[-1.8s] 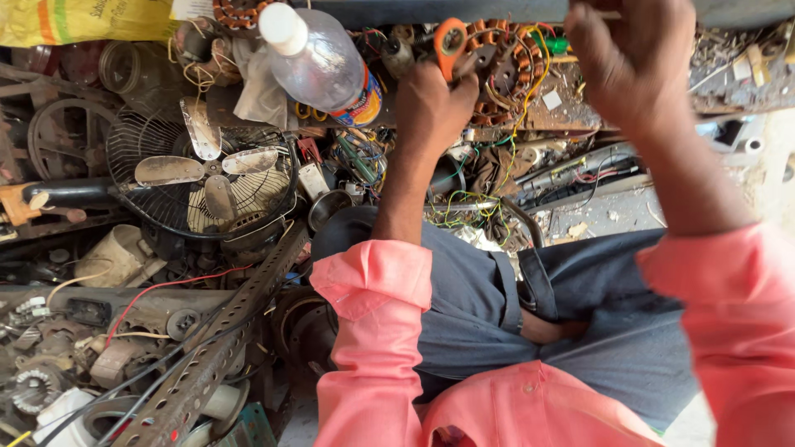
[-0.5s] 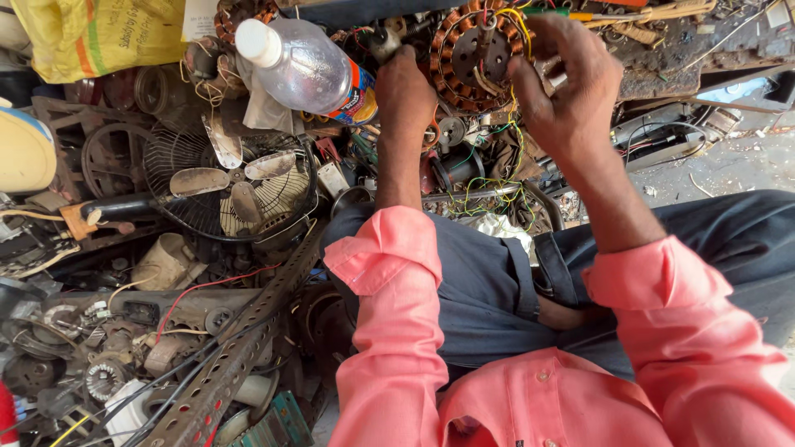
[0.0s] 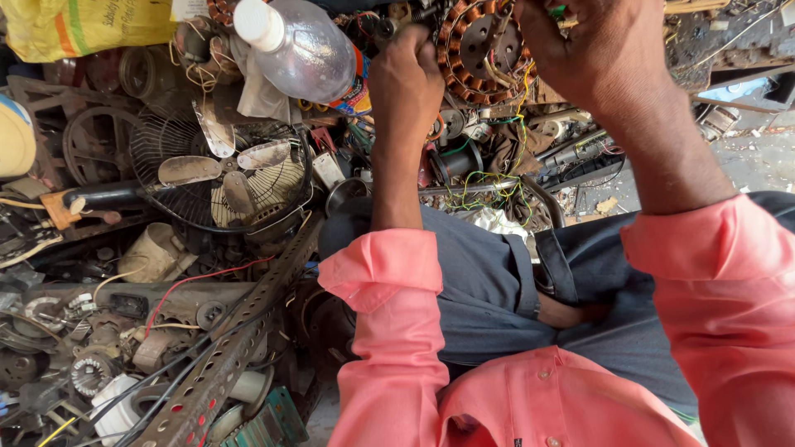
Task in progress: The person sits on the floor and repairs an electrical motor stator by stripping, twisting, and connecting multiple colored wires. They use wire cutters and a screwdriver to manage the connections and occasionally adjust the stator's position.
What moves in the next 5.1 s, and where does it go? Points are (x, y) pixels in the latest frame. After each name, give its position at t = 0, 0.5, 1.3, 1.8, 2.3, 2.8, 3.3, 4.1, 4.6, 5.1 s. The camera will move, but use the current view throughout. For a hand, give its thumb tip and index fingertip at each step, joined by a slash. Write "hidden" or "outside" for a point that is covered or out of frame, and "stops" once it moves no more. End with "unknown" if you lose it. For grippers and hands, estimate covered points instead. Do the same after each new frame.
copper-wound motor stator with lead wires: (486, 50) (490, 51) (515, 43) (512, 43) (515, 37) (511, 31) (508, 24) (502, 33) (475, 42) (476, 48)
left hand: (430, 55)/(428, 42) (442, 45)/(440, 26) (506, 31)/(497, 15) (506, 31)/(495, 19) (507, 28)/(494, 13) (531, 39)/outside (505, 57)/(501, 35) (480, 28)/(472, 13) (485, 46)/(492, 26) (473, 46)/(486, 17)
right hand: (545, 11)/(539, 3) (566, 12)/outside (505, 51)/(510, 35) (511, 57)/(516, 47) (499, 46)/(511, 54) (500, 25)/(516, 12) (496, 32)/(511, 22) (495, 48)/(513, 32) (477, 76)/(485, 44) (468, 79)/(479, 39)

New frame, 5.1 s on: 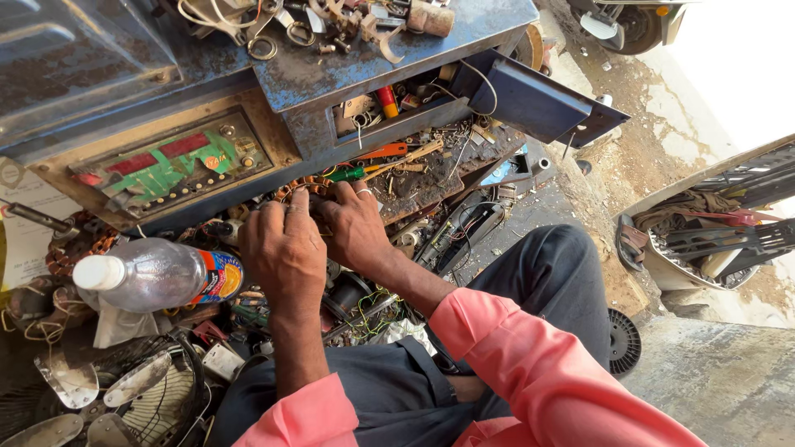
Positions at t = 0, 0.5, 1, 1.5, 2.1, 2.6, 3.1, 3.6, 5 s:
copper-wound motor stator with lead wires: (313, 206) (309, 209) (315, 197) (317, 202) (307, 208) (318, 207) (315, 204) (327, 205) (333, 178)
left hand: (303, 207)/(303, 189) (299, 209)/(302, 194) (314, 205)/(307, 196) (315, 198)/(301, 200) (312, 209)/(305, 209) (304, 205)/(300, 207) (332, 222)/(328, 209) (332, 219)/(327, 218) (366, 204)/(356, 187)
right hand: (315, 227)/(311, 201) (313, 230)/(310, 214) (336, 227)/(330, 217) (343, 231)/(335, 222) (329, 229)/(333, 230) (346, 229)/(341, 215) (335, 213)/(335, 202) (349, 249)/(361, 188) (374, 190)/(360, 179)

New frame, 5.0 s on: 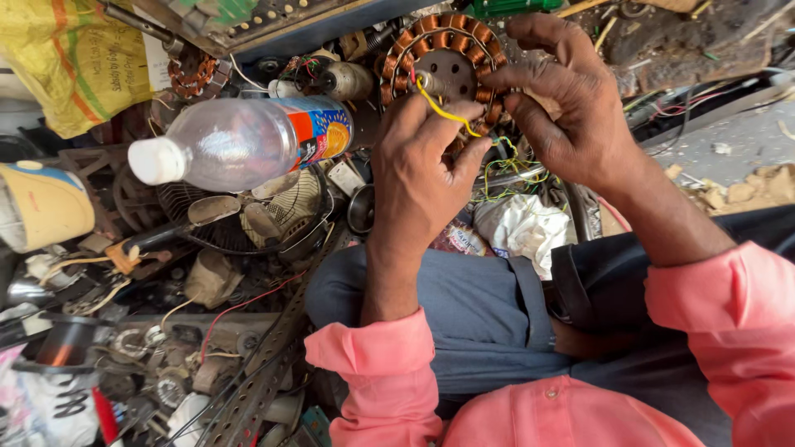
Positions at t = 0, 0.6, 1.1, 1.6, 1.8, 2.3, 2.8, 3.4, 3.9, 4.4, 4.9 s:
left hand: (485, 140)/(475, 109) (440, 141)/(430, 131) (439, 134)/(433, 133) (481, 128)/(475, 115) (474, 127)/(468, 116) (469, 127)/(464, 125) (455, 120)/(450, 118) (458, 132)/(438, 113) (424, 143)/(439, 126) (440, 131)/(445, 98) (440, 125)/(450, 94)
right hand: (515, 102)/(494, 81) (483, 119)/(473, 97) (485, 96)/(485, 88) (490, 91)/(489, 89) (494, 95)/(492, 93) (496, 150)/(500, 119) (453, 163)/(458, 129) (468, 158)/(469, 125) (507, 136)/(512, 102) (490, 139)/(493, 89) (471, 130)/(478, 116)

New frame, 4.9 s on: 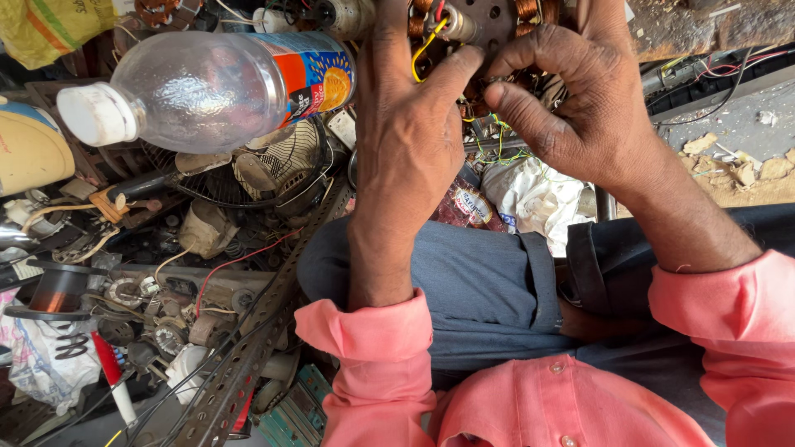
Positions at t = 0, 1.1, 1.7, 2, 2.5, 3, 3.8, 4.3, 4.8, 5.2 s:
copper-wound motor stator with lead wires: (482, 30) (480, 33) (479, 31) (467, 30) (471, 38) (469, 52) (472, 105) (486, 96) (481, 106) (460, 106)
left hand: (457, 90)/(473, 51) (461, 83)/(456, 71) (460, 83)/(444, 55) (472, 98)/(464, 76) (496, 99)/(487, 85) (487, 110)/(481, 95) (485, 125)/(465, 123) (485, 126)/(469, 123) (489, 125)/(476, 120) (433, 129)/(425, 126)
right hand: (495, 98)/(506, 82) (528, 72)/(529, 65) (554, 82)/(563, 60) (542, 85)/(552, 67) (524, 112)/(529, 90) (516, 109)/(513, 104) (503, 153)/(511, 127) (505, 113)/(512, 117) (514, 148)/(495, 142) (508, 102)/(546, 127)

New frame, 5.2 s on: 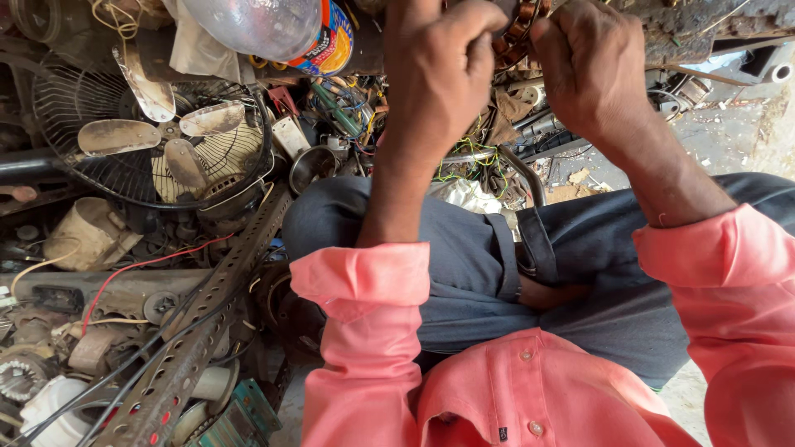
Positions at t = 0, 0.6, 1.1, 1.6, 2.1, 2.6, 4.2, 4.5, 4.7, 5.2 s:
copper-wound motor stator with lead wires: (509, 20) outside outside outside outside outside outside outside outside outside
left hand: (490, 33)/(495, 19) (439, 40)/(445, 7) (471, 42)/(482, 19) (492, 31)/(496, 8) (494, 24)/(493, 8) (521, 19)/outside (518, 13)/(506, 13) (516, 14)/(505, 13) (516, 17)/(510, 12) (522, 23)/(516, 9)
right hand: (539, 28)/(562, 55) (504, 51)/(504, 19) (503, 64)/(504, 45) (505, 40)/(526, 17) (544, 4)/outside (544, 12)/(546, 16) outside/(539, 1) outside (574, 23)/outside (557, 15)/(565, 11)

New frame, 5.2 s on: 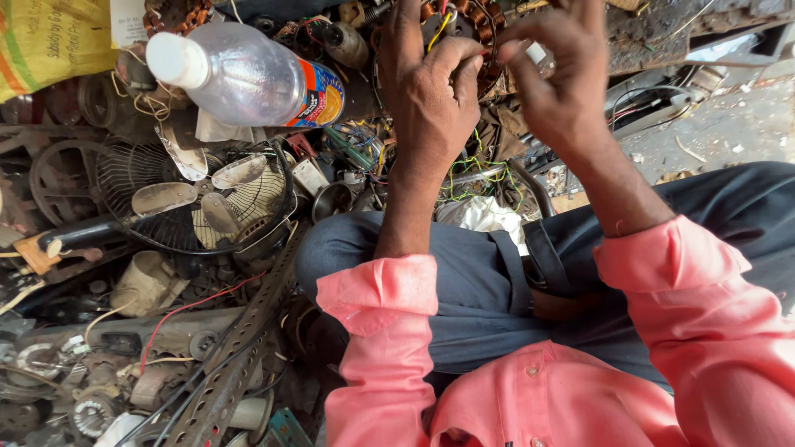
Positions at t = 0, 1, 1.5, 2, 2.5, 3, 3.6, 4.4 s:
left hand: (480, 59)/(471, 49) (479, 52)/(472, 39) (473, 67)/(468, 54) (481, 64)/(470, 61) (480, 67)/(469, 61) (481, 68)/(467, 64) (477, 67)/(465, 65) (465, 75)/(461, 73)
right hand: (511, 47)/(518, 43) (495, 66)/(501, 45) (499, 63)/(493, 53) (496, 59)/(504, 54) (507, 74)/(494, 57) (503, 56)/(499, 49) (501, 50)/(499, 60) (504, 57)/(500, 41)

